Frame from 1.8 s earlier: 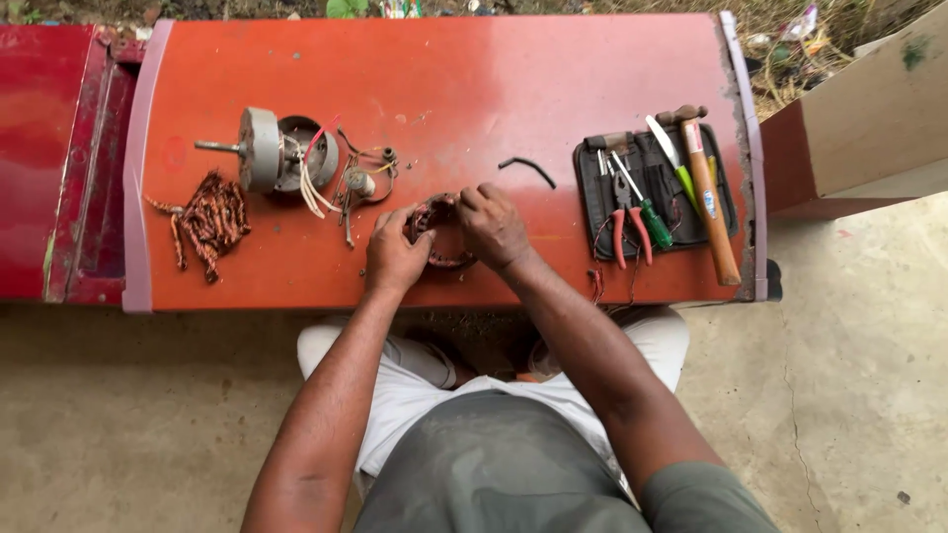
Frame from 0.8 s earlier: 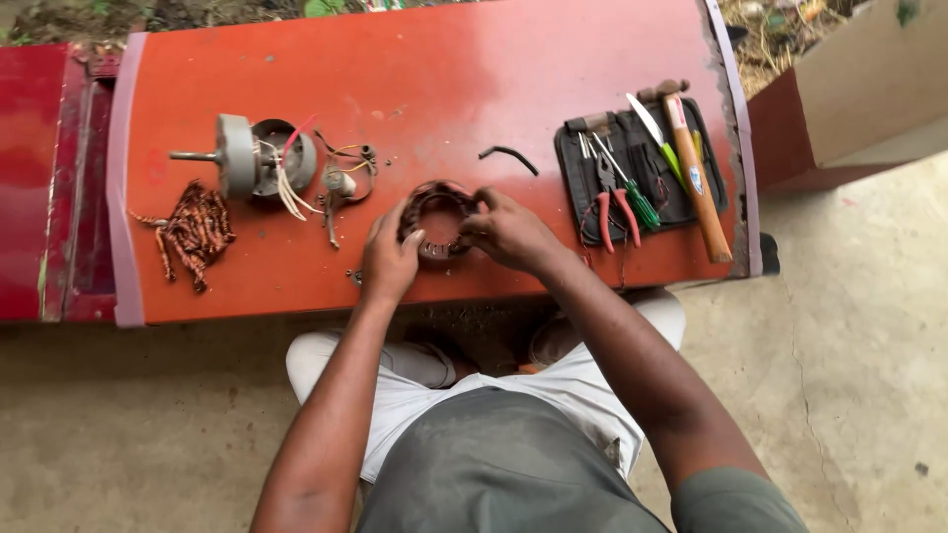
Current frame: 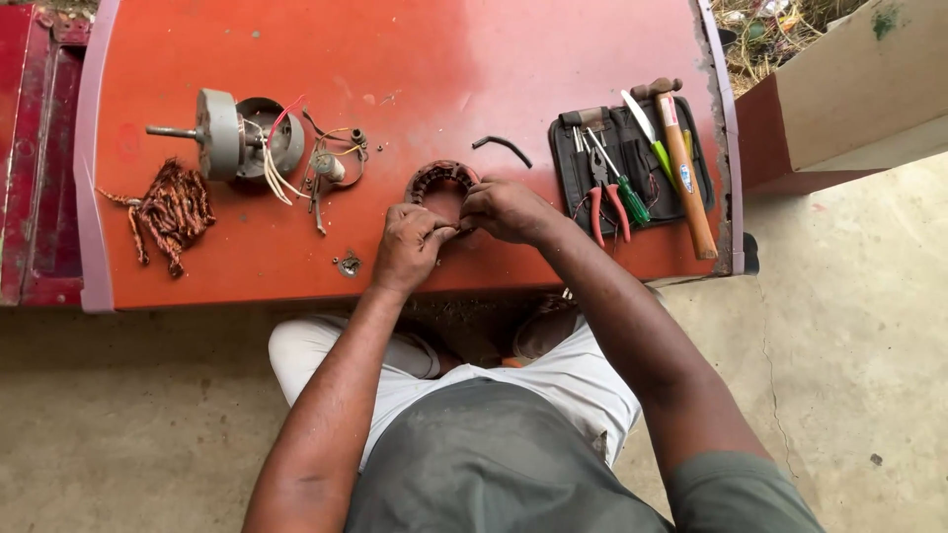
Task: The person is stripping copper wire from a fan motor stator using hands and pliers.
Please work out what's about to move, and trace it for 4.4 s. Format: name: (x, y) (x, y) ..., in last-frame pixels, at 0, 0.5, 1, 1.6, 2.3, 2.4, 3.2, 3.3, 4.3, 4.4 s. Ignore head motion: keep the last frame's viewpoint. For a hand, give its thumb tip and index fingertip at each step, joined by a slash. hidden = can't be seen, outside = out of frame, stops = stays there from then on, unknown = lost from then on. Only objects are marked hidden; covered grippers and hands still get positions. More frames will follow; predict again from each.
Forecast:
left hand: (452, 232)/(447, 227) (449, 233)/(446, 219) (440, 227)/(442, 218) (447, 242)/(444, 227) (432, 224)/(425, 221) (425, 223)/(423, 221) (437, 228)/(437, 219) (438, 228)/(437, 219) stops

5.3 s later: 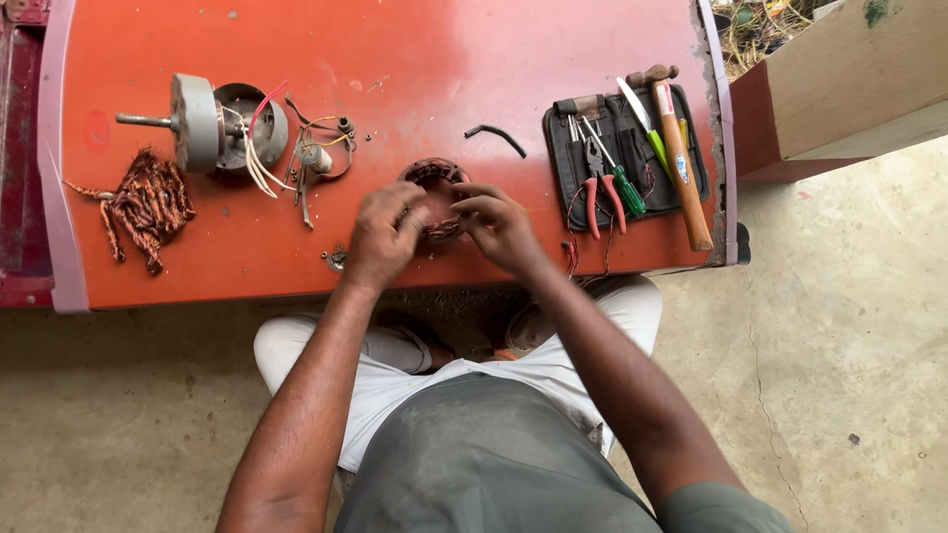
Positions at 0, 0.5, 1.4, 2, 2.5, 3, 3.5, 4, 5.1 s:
ring-shaped motor stator with copper windings: (434, 198) (439, 231) (458, 251) (454, 233) (454, 235) (448, 215) (459, 217) stops
left hand: (430, 221)/(427, 206) (419, 236)/(386, 225) (454, 219)/(454, 205) (437, 214)/(430, 189) (438, 247)/(415, 224) (429, 244)/(409, 219) (445, 257)/(450, 230) (443, 234)/(443, 231) (444, 251)/(447, 237)
right hand: (463, 225)/(455, 210) (487, 215)/(494, 183) (474, 219)/(479, 214) (489, 237)/(497, 224) (479, 235)/(490, 210) (475, 214)/(478, 194) (462, 258)/(462, 240) (460, 241)/(464, 236) (460, 246)/(456, 234)

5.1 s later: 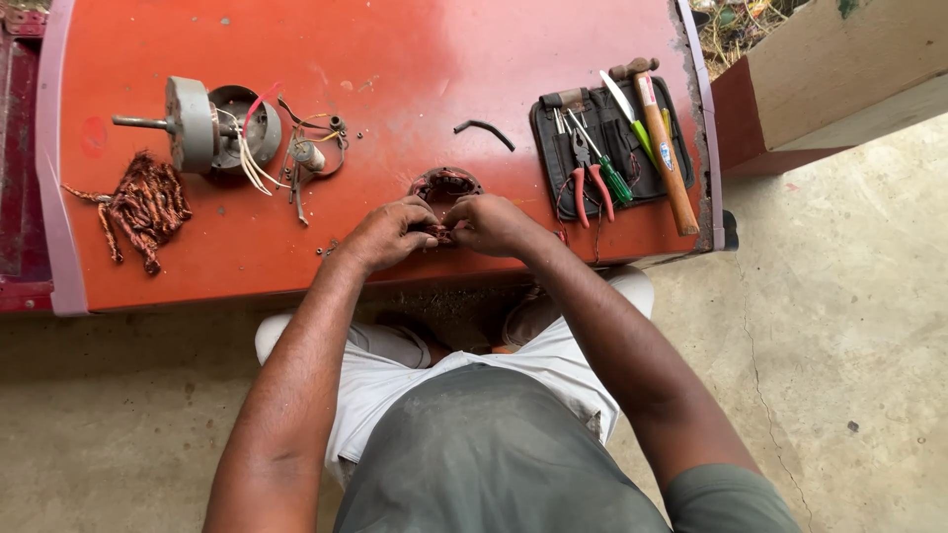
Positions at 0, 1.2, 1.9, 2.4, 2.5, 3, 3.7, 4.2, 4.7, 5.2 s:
left hand: (434, 243)/(437, 230) (428, 234)/(425, 231) (418, 241)/(427, 220) (414, 220)/(414, 199) (417, 222)/(417, 200) (420, 217)/(423, 198) (414, 250)/(433, 221) (454, 259)/(456, 229) (458, 248)/(452, 237) (454, 249)/(445, 238)
right hand: (449, 238)/(445, 226) (437, 231)/(445, 225) (438, 238)/(438, 223) (431, 241)/(440, 234) (429, 242)/(438, 235) (428, 235)/(434, 228) (480, 240)/(477, 225) (481, 247)/(480, 223) (491, 257)/(493, 224) (569, 218)/(596, 182)

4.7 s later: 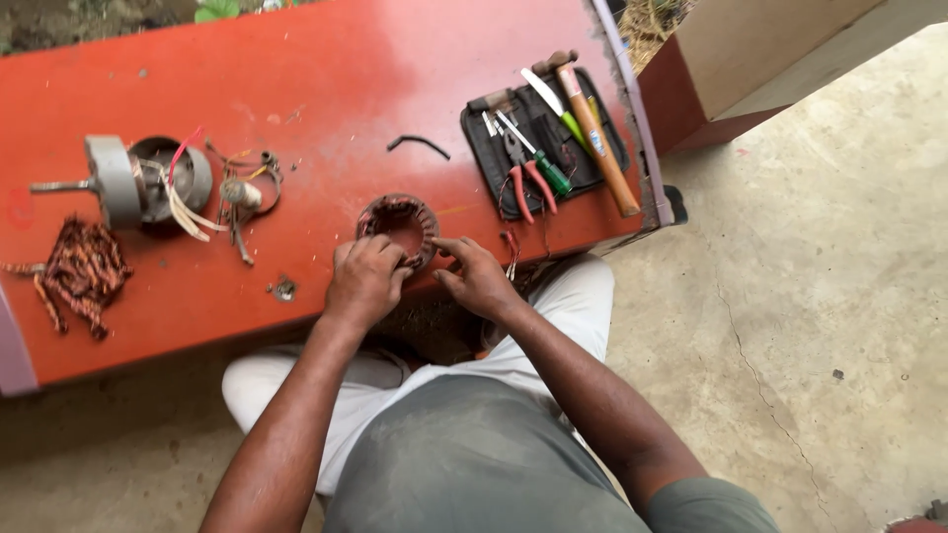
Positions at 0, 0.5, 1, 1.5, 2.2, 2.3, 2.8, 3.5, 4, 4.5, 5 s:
ring-shaped motor stator with copper windings: (397, 232) (395, 235) (396, 230) (391, 222) (385, 224) (385, 226) (399, 221) (359, 218) stops
red-handled pliers: (523, 173) (520, 171) (536, 173) (506, 252) (488, 272) (487, 275) (465, 286) (458, 302) (417, 289) (402, 276) (405, 269)
left hand: (406, 268)/(399, 258) (404, 269)/(394, 259) (397, 265)/(400, 253) (399, 256)/(399, 244) (410, 248)/(404, 243) (416, 257)/(400, 249) (386, 219)/(357, 194) (365, 212)/(326, 184) (369, 205)/(337, 185) stops
right hand: (441, 272)/(438, 238) (517, 218)/(536, 178) (534, 194)/(543, 189) (503, 282)/(491, 262) (483, 309)/(471, 285) (478, 307)/(471, 287) (476, 322)/(451, 285) (475, 340)/(449, 298) (437, 321)/(418, 298) (422, 305)/(409, 291) (430, 293)/(417, 284)

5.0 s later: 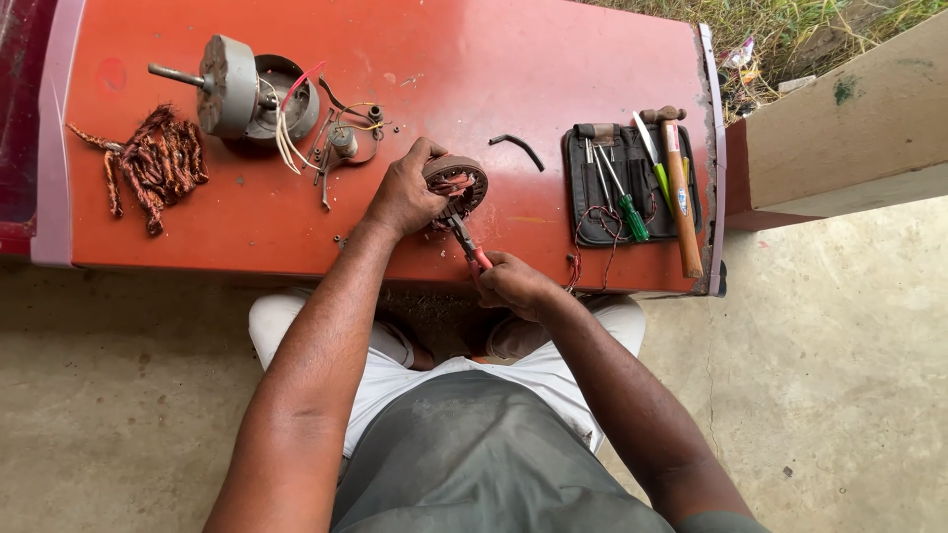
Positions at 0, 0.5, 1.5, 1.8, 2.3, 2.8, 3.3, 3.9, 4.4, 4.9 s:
red-handled pliers: (472, 255) (477, 250) (477, 250) (475, 245) (479, 245) (481, 238) (477, 239) (486, 265) (495, 308) (549, 217)
left hand: (469, 185)/(444, 160) (452, 178)/(439, 161) (460, 240)/(450, 207) (453, 224)/(451, 215) (450, 227)/(455, 224) (458, 229)/(456, 221) (456, 233)/(452, 219) (452, 237)/(461, 232) (455, 234)/(455, 230) (457, 229)/(451, 219)
right hand: (483, 286)/(472, 273) (480, 279)/(475, 269) (481, 282)/(464, 262) (481, 278)/(465, 258) (482, 253)/(494, 254) (490, 263)/(479, 249) (486, 269)/(469, 246) (494, 294)/(486, 280) (497, 346)/(489, 326) (538, 227)/(552, 193)

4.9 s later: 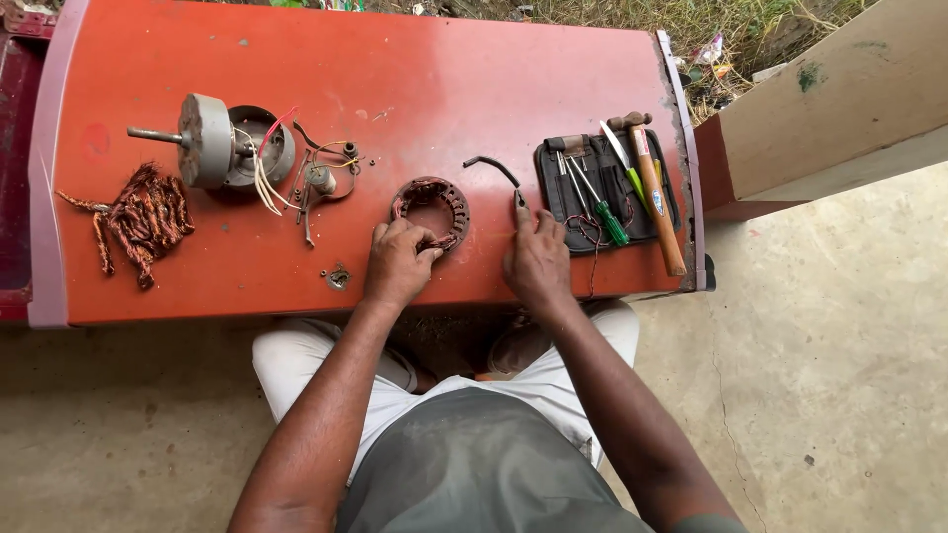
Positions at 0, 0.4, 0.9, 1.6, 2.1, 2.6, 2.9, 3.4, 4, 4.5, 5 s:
red-handled pliers: (526, 230) (535, 239) (535, 239) (531, 224) (520, 257) (458, 299) (458, 293) (453, 287) (453, 283) (449, 277) (450, 288)
left hand: (438, 250)/(430, 241) (438, 258)/(431, 248) (440, 256)/(432, 239) (432, 216)/(427, 200) (420, 221)/(413, 202) (413, 215)/(409, 200) (411, 217)/(408, 204) (419, 222)/(413, 203) (434, 222)/(412, 209) (434, 213)/(410, 200) (439, 223)/(418, 195)
right hand: (516, 241)/(526, 206) (448, 250)/(446, 244) (451, 249)/(451, 243) (513, 259)/(537, 213) (518, 267)/(502, 256) (468, 322)/(446, 291) (465, 318)/(444, 289) (458, 310)/(450, 299) (452, 301)/(440, 284) (446, 291)/(437, 288) (452, 312)/(437, 297)

